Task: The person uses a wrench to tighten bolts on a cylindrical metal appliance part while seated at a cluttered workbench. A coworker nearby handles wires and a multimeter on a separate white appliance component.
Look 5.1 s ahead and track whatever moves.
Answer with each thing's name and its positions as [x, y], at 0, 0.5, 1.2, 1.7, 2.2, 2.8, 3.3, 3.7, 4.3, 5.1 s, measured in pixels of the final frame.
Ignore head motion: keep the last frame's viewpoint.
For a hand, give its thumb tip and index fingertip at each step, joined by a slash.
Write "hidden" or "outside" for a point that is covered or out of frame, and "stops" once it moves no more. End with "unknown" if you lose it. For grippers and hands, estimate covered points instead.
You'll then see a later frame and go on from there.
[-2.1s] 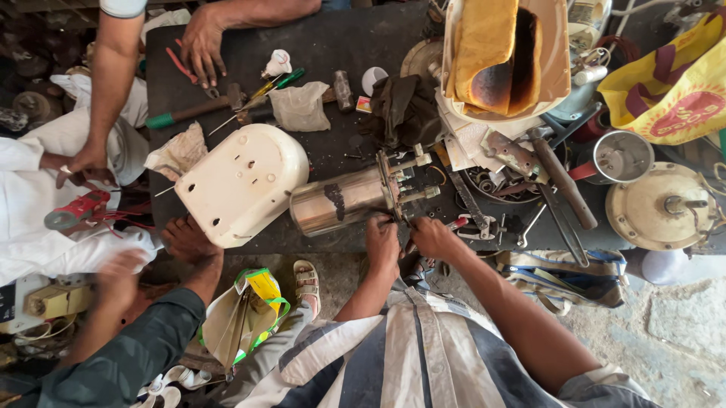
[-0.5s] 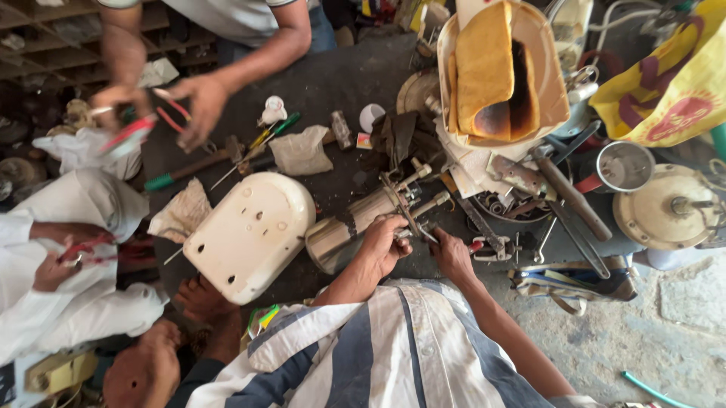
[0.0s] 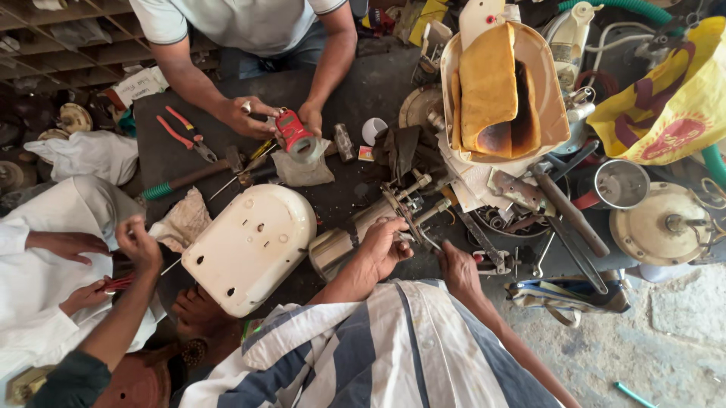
longer steel wrench: [431, 241] [463, 223] [451, 196] [414, 193] [421, 215] [437, 240] [441, 228] [439, 232] [457, 217] hidden
right hand: [439, 250]/[446, 254] [466, 239]/[470, 219] [449, 197]/[450, 216] [415, 192]/[422, 203] [425, 218]/[432, 222] [450, 260]/[443, 249] [454, 248]/[463, 232] [440, 233]/[443, 231] [453, 224]/[448, 217] [436, 221]/[444, 226]

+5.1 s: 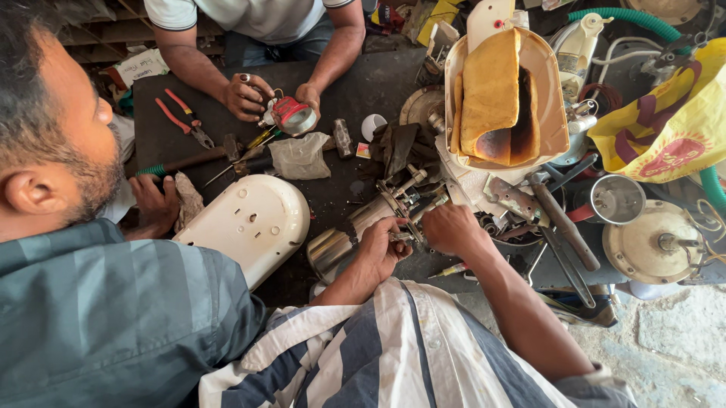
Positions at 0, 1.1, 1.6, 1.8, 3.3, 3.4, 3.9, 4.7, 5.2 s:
small silver wrench: [402, 236] [404, 239] [400, 236] [399, 234] [387, 215] [390, 214] [390, 225] [402, 196] [385, 167]
left hand: [397, 227]/[404, 223] [401, 230]/[408, 228] [394, 230]/[400, 224] [393, 228]/[399, 221] [390, 224]/[359, 197] [391, 223]/[362, 198] [398, 231]/[375, 210] [418, 192]/[405, 170] [399, 168]/[394, 166]
right hand: [430, 223]/[437, 229] [439, 244]/[438, 235] [433, 241]/[435, 235] [432, 237]/[433, 230] [424, 214]/[410, 195] [422, 214]/[409, 194] [420, 214]/[407, 194] [423, 224]/[419, 190] [434, 237]/[437, 220]

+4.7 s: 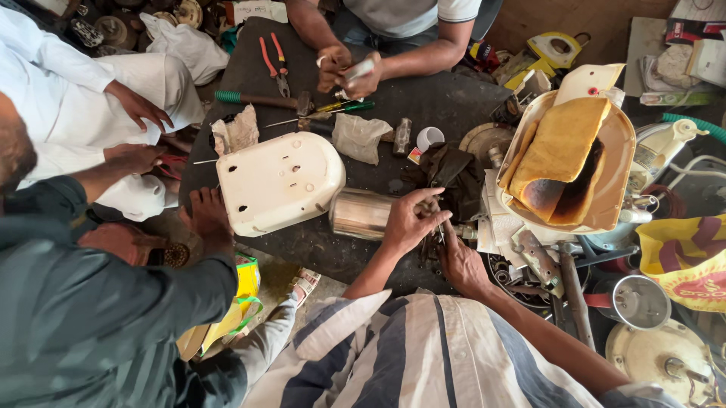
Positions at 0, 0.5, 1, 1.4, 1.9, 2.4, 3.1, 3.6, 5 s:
small silver wrench: [432, 211] [427, 181] [430, 181] [431, 185] stops
longer steel wrench: hidden hidden hidden [459, 228] [467, 217] [456, 191] hidden hidden hidden
left hand: [449, 214]/[445, 189] [439, 187]/[435, 184] [443, 186]/[435, 180] [440, 194]/[436, 181] [440, 196]/[437, 182] stops
right hand: [438, 248]/[449, 216] [443, 265]/[453, 250] [447, 269]/[457, 261] [476, 246]/[477, 233] [493, 200]/[482, 211] [457, 174]/[449, 190] [457, 247]/[450, 235] [452, 232]/[450, 220] [441, 226]/[450, 219]

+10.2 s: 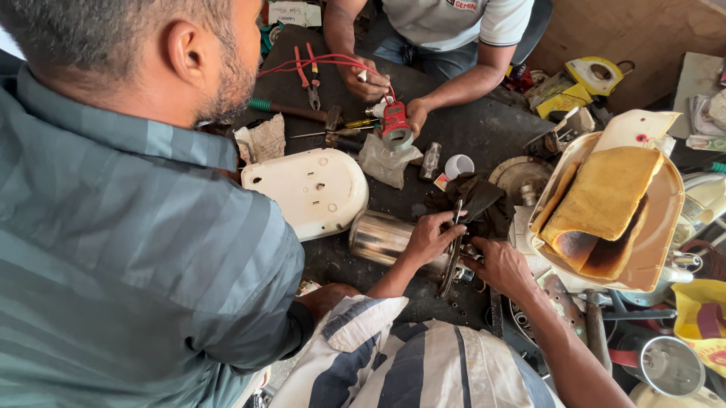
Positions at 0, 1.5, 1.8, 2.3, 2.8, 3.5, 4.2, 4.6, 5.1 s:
left hand: [467, 228]/[464, 209] [458, 232]/[458, 215] [459, 230]/[458, 213] [459, 230]/[459, 212] [461, 232]/[460, 213] [458, 233]/[458, 218] stops
right hand: [460, 260]/[470, 248] [461, 259]/[463, 257] [459, 257]/[463, 251] [460, 262]/[467, 255] [465, 262]/[469, 255] [465, 258]/[466, 257] [461, 259]/[464, 258] [459, 267]/[463, 264] [461, 262]/[464, 257]

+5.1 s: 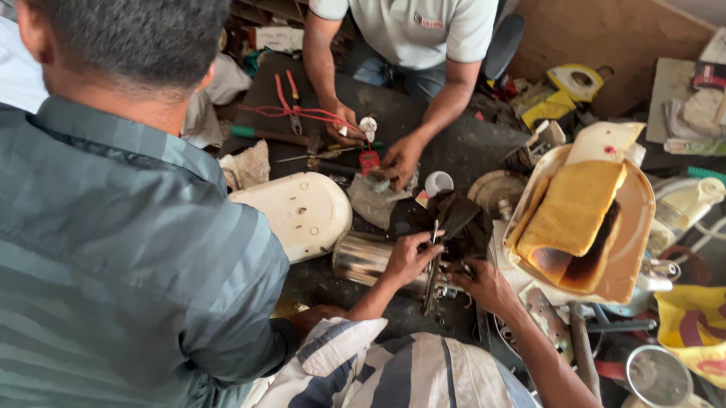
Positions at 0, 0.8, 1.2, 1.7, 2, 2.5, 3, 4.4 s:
small silver wrench: [434, 232] [440, 231] [444, 229] [433, 230] [428, 226] [426, 241] [421, 268] [402, 261]
left hand: [441, 248]/[441, 230] [448, 246]/[448, 231] [448, 246]/[448, 231] [440, 246]/[443, 231] [435, 240]/[438, 234] [433, 255]/[434, 255] [430, 283]/[431, 277] [411, 262]/[414, 260]
right hand: [449, 276]/[452, 270] [456, 277]/[458, 279] [459, 276]/[463, 267] [482, 324]/[486, 314] [447, 326]/[457, 320] [459, 306]/[462, 299] [434, 296]/[442, 290] [464, 322]/[465, 314]

